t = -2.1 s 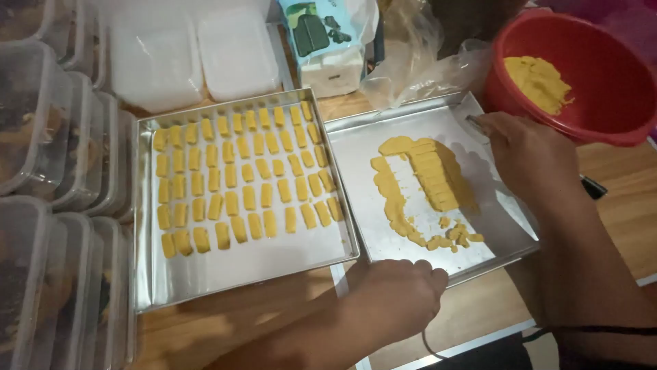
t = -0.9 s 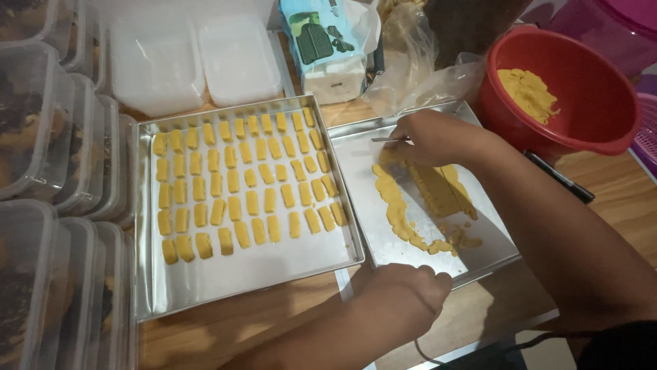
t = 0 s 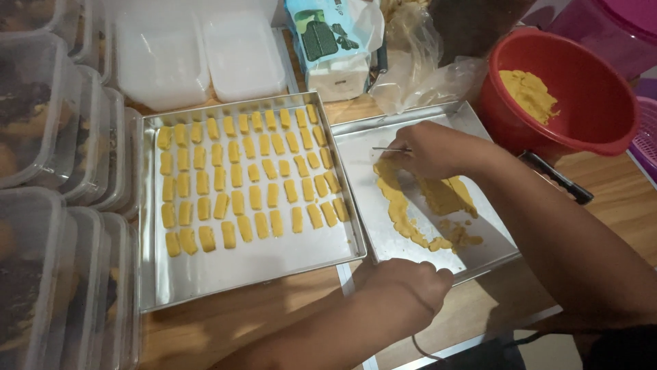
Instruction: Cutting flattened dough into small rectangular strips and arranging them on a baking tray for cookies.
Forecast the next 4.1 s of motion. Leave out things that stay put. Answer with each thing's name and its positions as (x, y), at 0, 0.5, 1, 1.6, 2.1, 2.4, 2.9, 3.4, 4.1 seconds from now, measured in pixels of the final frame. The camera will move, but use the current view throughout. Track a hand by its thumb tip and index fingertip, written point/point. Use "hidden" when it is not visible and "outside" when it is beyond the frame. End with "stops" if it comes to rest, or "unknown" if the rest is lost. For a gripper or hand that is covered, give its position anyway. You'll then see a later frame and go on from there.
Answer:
metal spoon: (400, 150) (433, 154) (437, 203) (444, 277) (528, 215) (494, 245) (487, 189) (522, 208) (482, 128)
yellow dough scraps: (402, 220) (403, 221) (410, 225) (423, 236) (435, 246) (436, 234) (448, 228) stops
left hand: (423, 295)/(434, 292) (418, 296)/(432, 297) (420, 297)/(430, 299) (433, 295)/(435, 297) (455, 305)/(427, 292) (470, 278)/(457, 243) (445, 231)/(446, 266) (464, 258)/(461, 243) (441, 291)/(425, 275)
right hand: (389, 159)/(389, 155) (396, 181)/(370, 168) (404, 204)/(377, 190) (426, 288)/(406, 267) (512, 217)/(518, 205) (448, 241)/(460, 243) (482, 242)/(517, 211) (500, 219)/(479, 232) (466, 121)/(454, 134)

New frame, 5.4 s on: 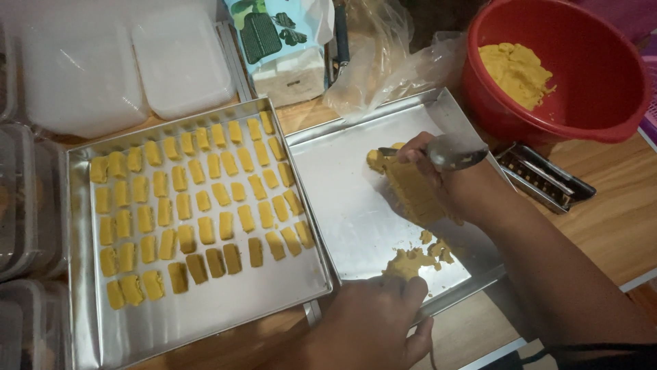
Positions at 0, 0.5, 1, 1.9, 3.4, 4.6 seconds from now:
metal spoon: (429, 153) (442, 145) (432, 150) (448, 147) (448, 154) (432, 166)
right hand: (407, 147)/(404, 161) (420, 141)/(413, 153) (409, 144)/(407, 155) (425, 144)/(421, 161) (428, 155)/(425, 177) (415, 176)/(414, 193)

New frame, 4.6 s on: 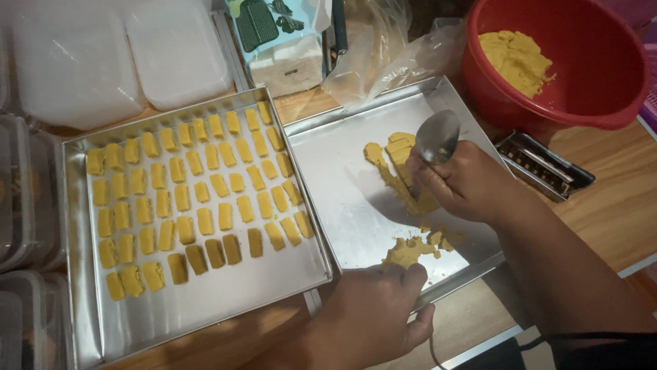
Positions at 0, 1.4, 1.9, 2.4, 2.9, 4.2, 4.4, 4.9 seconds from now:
metal spoon: (431, 154) (441, 148) (431, 157) (478, 135) (506, 126) (511, 121) (511, 122) (496, 102)
yellow dough scraps: (411, 250) (411, 250) (411, 250) (411, 250) (411, 250) (411, 250) (417, 265) (420, 260)
thin yellow dough trimming: (384, 168) (384, 168) (384, 173) (385, 170) (394, 172) (407, 206) (417, 233) hidden
left hand: (424, 303)/(406, 286) (422, 303)/(407, 286) (425, 306)/(406, 286) (427, 309)/(409, 289) (402, 204)/(370, 152) (401, 212)/(398, 193) (414, 245)/(408, 224) (424, 299)/(420, 230)
right hand: (414, 165)/(413, 182) (424, 153)/(420, 172) (412, 163)/(403, 186) (464, 128)/(438, 154) (498, 114)/(458, 139) (507, 107)/(464, 132) (506, 109)/(465, 131) (480, 105)/(487, 142)

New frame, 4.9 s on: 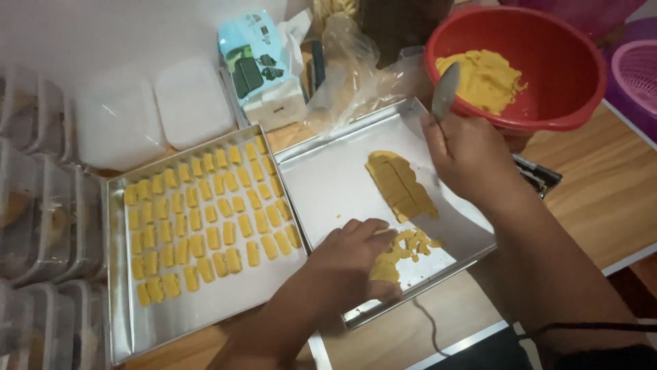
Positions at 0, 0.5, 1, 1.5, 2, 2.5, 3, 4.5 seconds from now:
metal spoon: (441, 115) (413, 152) (427, 167) (426, 169) (417, 170) (427, 172) (420, 172) (413, 176)
yellow dough scraps: (392, 259) (391, 265) (395, 270) (401, 284) (401, 280) (371, 247) (353, 242) (390, 265)
left hand: (398, 295)/(396, 233) (391, 295)/(396, 235) (388, 292)/(401, 253) (399, 303)/(429, 241) (388, 292)/(424, 242) (449, 284)/(457, 258) (413, 276)/(393, 277) (380, 268)/(393, 259)
right hand: (426, 119)/(443, 150) (426, 148)/(435, 158) (440, 158)/(447, 166) (437, 166)/(439, 169) (427, 160)/(436, 167) (433, 158)/(441, 167) (435, 163)/(437, 172) (422, 164)/(437, 168)

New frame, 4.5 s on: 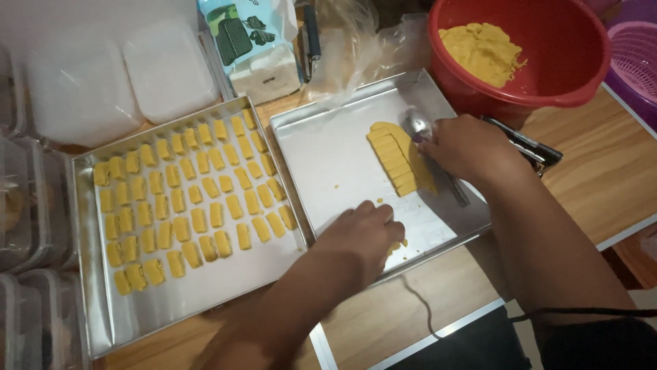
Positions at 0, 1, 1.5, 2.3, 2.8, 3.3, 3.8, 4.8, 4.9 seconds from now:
metal spoon: (433, 150) (391, 164) stops
yellow dough scraps: (392, 248) (355, 205) (363, 214) (358, 198) (354, 187) (332, 192) (322, 199) (314, 188) (313, 189)
left hand: (381, 251)/(393, 241) (354, 224)/(357, 191) (354, 215)/(361, 189) (358, 216)/(371, 205) (330, 162)/(361, 150) (310, 135)/(334, 159) (285, 133)/(320, 168) (268, 141)/(304, 160) (266, 141)/(304, 159)
right hand: (426, 143)/(439, 147) (393, 192)/(384, 186) (396, 207)/(389, 200) (411, 240)/(406, 240) (374, 173)/(367, 168) (389, 179)/(370, 174) (393, 202)/(394, 193) (349, 221)/(350, 220) (352, 225)/(345, 224)

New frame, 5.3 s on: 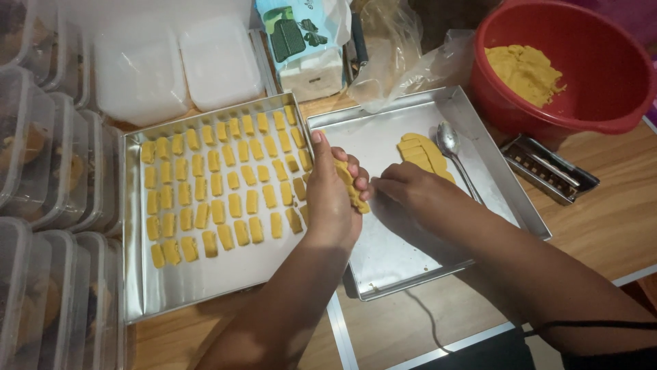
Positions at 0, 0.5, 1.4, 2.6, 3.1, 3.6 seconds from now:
yellow dough scraps: (350, 186) (349, 185) (370, 171) (375, 198) (364, 190) (381, 183)
left hand: (311, 135)/(344, 157) (309, 135)/(340, 156) (325, 147)/(376, 148) (358, 145)/(377, 190) (323, 150)/(373, 173) (334, 161)/(387, 158)
right hand: (396, 198)/(383, 193) (389, 214)/(374, 209) (380, 190)/(377, 187) (439, 202)/(423, 199) (429, 211)/(428, 204) (402, 194)/(400, 198)

